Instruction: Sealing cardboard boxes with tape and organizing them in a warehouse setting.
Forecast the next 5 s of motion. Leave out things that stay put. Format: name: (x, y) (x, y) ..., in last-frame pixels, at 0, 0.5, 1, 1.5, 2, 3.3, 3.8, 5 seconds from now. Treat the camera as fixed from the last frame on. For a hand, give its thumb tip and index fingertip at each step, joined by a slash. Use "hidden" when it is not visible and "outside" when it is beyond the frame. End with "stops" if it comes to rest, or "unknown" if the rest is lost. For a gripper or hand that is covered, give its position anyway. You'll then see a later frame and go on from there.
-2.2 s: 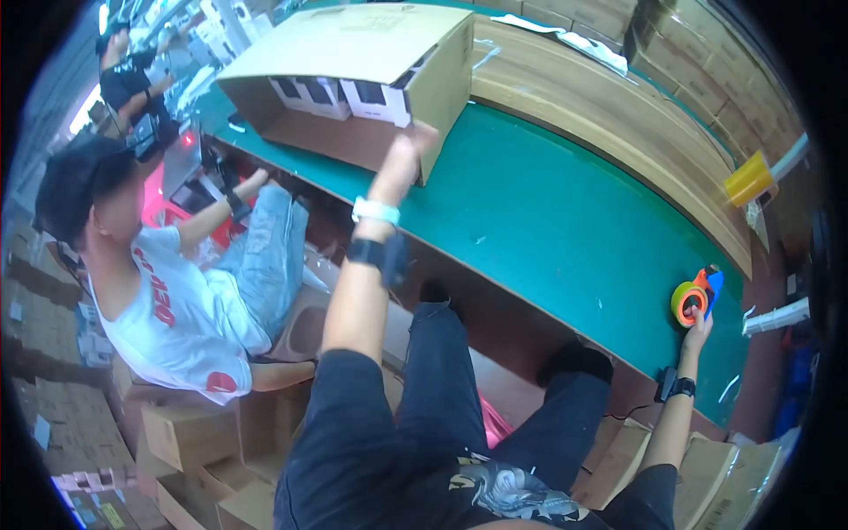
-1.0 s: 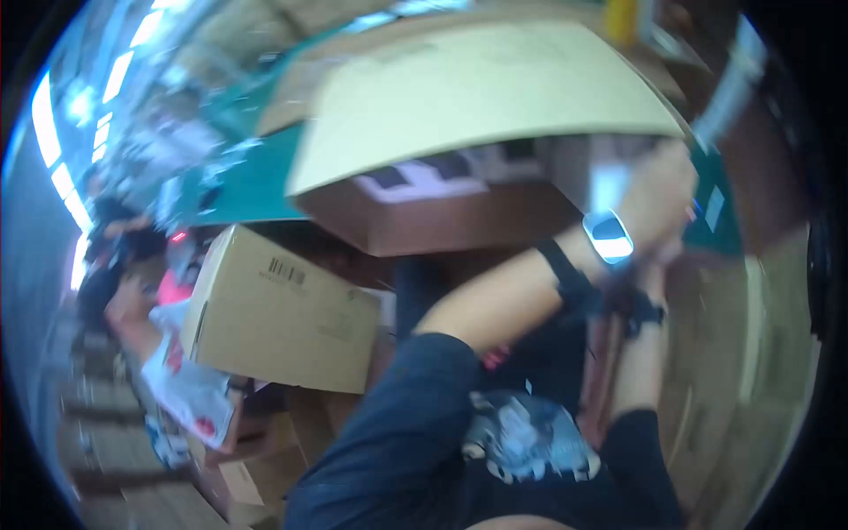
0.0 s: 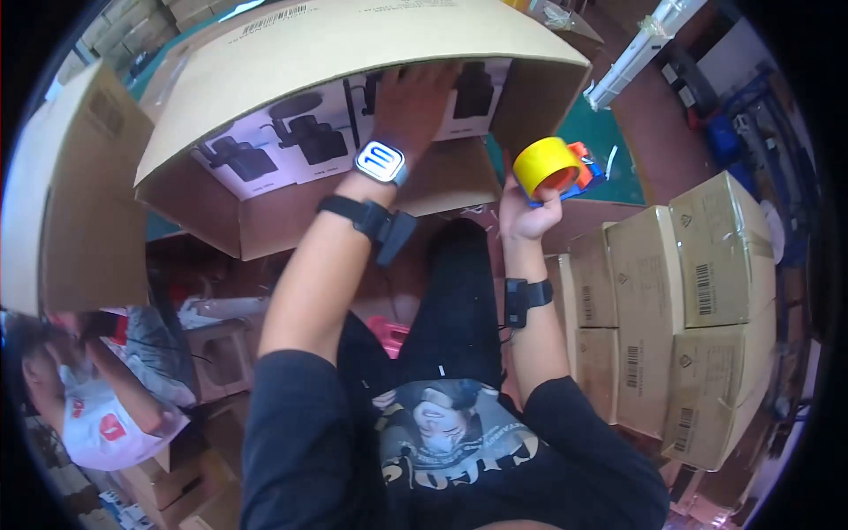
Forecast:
blue and orange tape dispenser with yellow tape: (559, 168) (487, 186) (510, 147) (552, 19) (550, 125) (620, 17) outside (451, 10)
cardboard box of packaged products: (364, 119) (358, 121) (369, 97) (382, 86) (398, 89) (378, 104) (360, 101) (294, 102)
left hand: (444, 96)/(446, 73) (388, 145)/(384, 111) (243, 196)/(237, 216) (185, 48)/(181, 48) (324, 90)/(275, 48) (233, 74)/(208, 56) (354, 113)/(327, 66) (247, 45)/(241, 66)
right hand: (551, 183)/(557, 148) (501, 201)/(512, 160) (517, 159)/(532, 132) (568, 33)/(551, 34) (560, 145)/(538, 101) (641, 20)/outside outside (463, 28)/(449, 44)

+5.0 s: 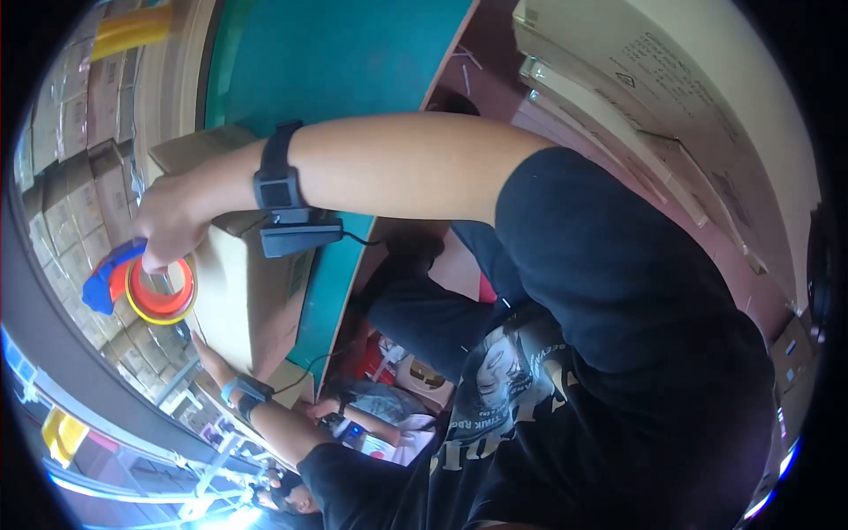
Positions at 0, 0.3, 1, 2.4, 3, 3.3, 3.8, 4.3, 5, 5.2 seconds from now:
blue and orange tape dispenser with yellow tape: (143, 284) (178, 254) (149, 161) (180, 255) (186, 270) (202, 295) (208, 318) (146, 45) (233, 36) (231, 79)
cardboard box of packaged products: (245, 258) (310, 268) (282, 231) (270, 263) (270, 263) (272, 274) (262, 294) (255, 254) (256, 246) (271, 245)
left hand: (192, 332)/(207, 322) (227, 357)/(222, 353) (310, 291)/(206, 288) (164, 314)/(182, 294) (211, 368)/(227, 359) (251, 338)/(261, 324) (249, 357)/(228, 343) (240, 242)/(194, 224) (228, 209)/(186, 194) (204, 165)/(187, 150)
right hand: (156, 266)/(178, 243) (189, 247)/(181, 236) (154, 157)/(158, 150) (193, 238)/(164, 251) (190, 256)/(165, 267) (202, 290)/(185, 289) (221, 326)/(196, 319) (170, 32)/(116, 60) (204, 41)/(179, 52) (231, 77)/(201, 106)

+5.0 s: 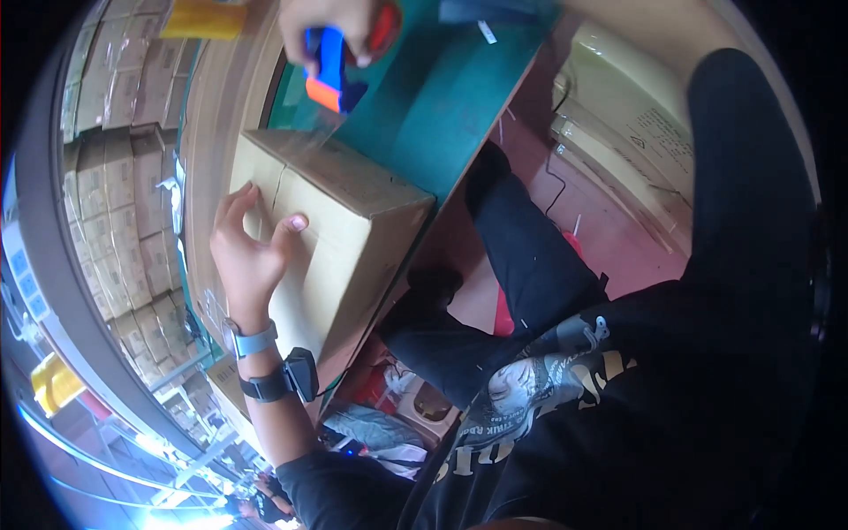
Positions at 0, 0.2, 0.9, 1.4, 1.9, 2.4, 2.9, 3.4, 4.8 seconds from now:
blue and orange tape dispenser with yellow tape: (342, 56) (329, 93) (334, 62) (328, 137) (293, 23) (243, 86) (461, 243) (480, 299) (224, 72)
cardboard box of packaged products: (325, 245) (340, 247) (332, 270) (328, 244) (313, 244) (307, 258) (301, 275) (298, 269) (374, 257)
left hand: (296, 209)/(255, 187) (290, 163)/(272, 146) (295, 159)/(304, 154) (299, 147)/(306, 142) (384, 137)/(375, 130) unknown
right hand: (322, 52)/(283, 53) (332, 91)/(295, 109) (334, 126)/(324, 128) (337, 116)/(327, 122) (274, 22)/(273, 6) (224, 98)/(240, 98) (459, 236)/(433, 184) (510, 302)/(446, 279) (214, 63)/(203, 68)

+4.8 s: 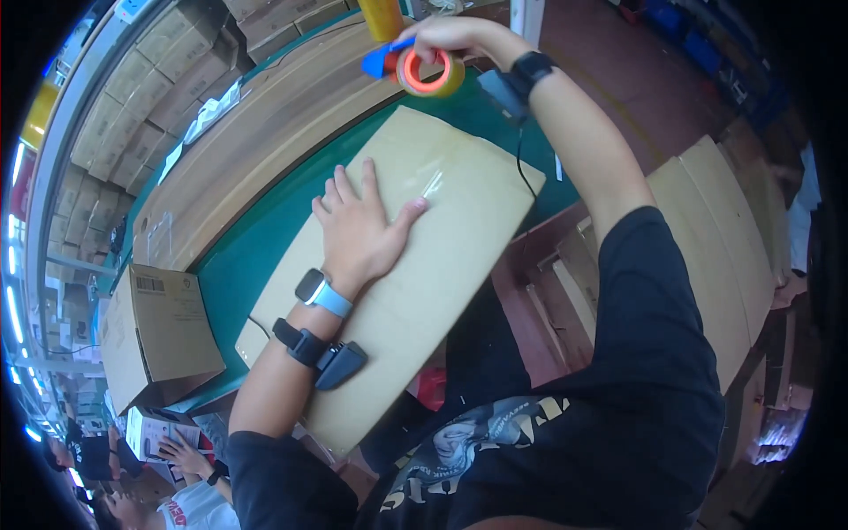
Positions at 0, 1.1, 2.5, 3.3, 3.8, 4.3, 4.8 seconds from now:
blue and orange tape dispenser with yellow tape: (417, 68) (588, 199) (535, 301) (560, 258) (605, 228) (570, 252) (561, 260)
cardboard box of packaged products: (398, 272) (411, 293) (413, 267) (369, 271) (439, 209) (423, 195) (413, 205)
left hand: (420, 205)/(364, 164) (492, 209)/(493, 156) (442, 110)/(405, 96) (285, 313)/(288, 287) (462, 281)/(445, 237) (517, 236)/(507, 189) (524, 239)/(515, 193)
right hand: (427, 58)/(404, 50) (599, 203)/(568, 175) (531, 331)/(524, 285) (551, 273)/(524, 213) (597, 243)/(614, 211) (583, 274)/(590, 231) (574, 272)/(566, 229)

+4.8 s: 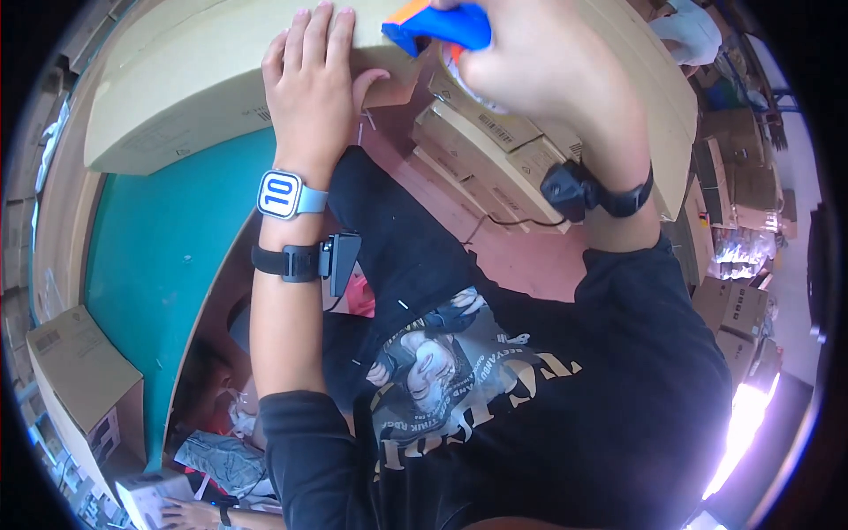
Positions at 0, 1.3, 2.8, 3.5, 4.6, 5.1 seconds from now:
blue and orange tape dispenser with yellow tape: (444, 37) (450, 167) (408, 157) (333, 158) (395, 124) (405, 31)
cardboard box of packaged products: (232, 79) (326, 61) (327, 31) (284, 31) (257, 43) (257, 48)
left hand: (388, 65)/(356, 11) (372, 68)/(395, 12) (363, 49)/(380, 7) (342, 29)/outside (71, 182)/(82, 173) (88, 186)/(104, 167)
right hand: (469, 40)/(436, 5) (446, 183)/(455, 148) (412, 185)/(419, 150) (362, 164)/(350, 142) (418, 162)/(406, 113) (419, 66)/(420, 9)

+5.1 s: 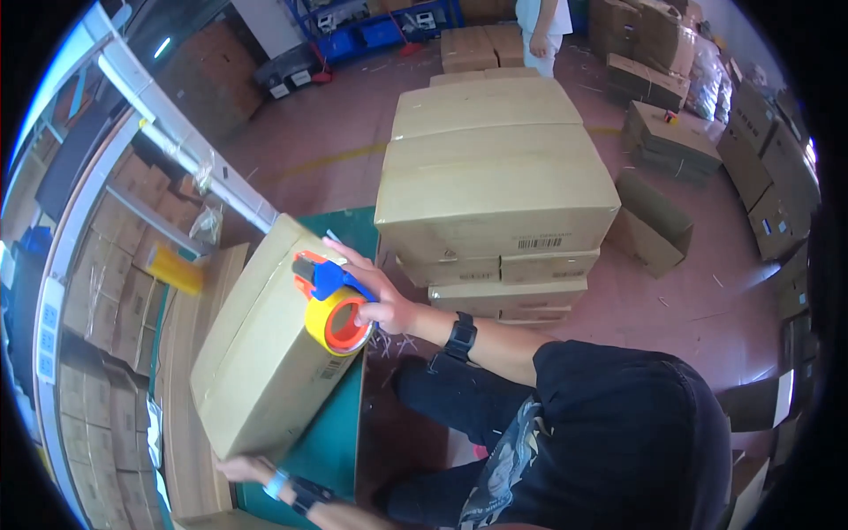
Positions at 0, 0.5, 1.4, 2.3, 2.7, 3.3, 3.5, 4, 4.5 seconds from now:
blue and orange tape dispenser with yellow tape: (334, 305) (482, 9) (493, 271) (178, 255) (208, 327) (154, 348) (200, 357) (188, 372) (141, 473)
cardboard box of packaged products: (276, 344) (397, 108) (315, 304) (315, 304) (315, 304) hidden hidden hidden hidden
cardboard box of packaged products: (225, 522) (225, 522) (225, 522) (245, 456) (255, 447) (242, 448) (235, 445) (235, 452) (240, 467)
left hand: (212, 457)/(217, 443) (259, 361)/(260, 325) (406, 394)/(397, 387) outside outside outside (270, 502)/(227, 524) (277, 476)/(229, 494) (277, 463)/(230, 483)
right hand: (356, 318)/(330, 285) (496, 16)/outside (515, 273)/(469, 236) (181, 252)/(180, 273) (208, 305)/(212, 333) (151, 325)/(160, 342) (187, 328)/(202, 362) (148, 331)/(166, 357) (136, 466)/(158, 480)

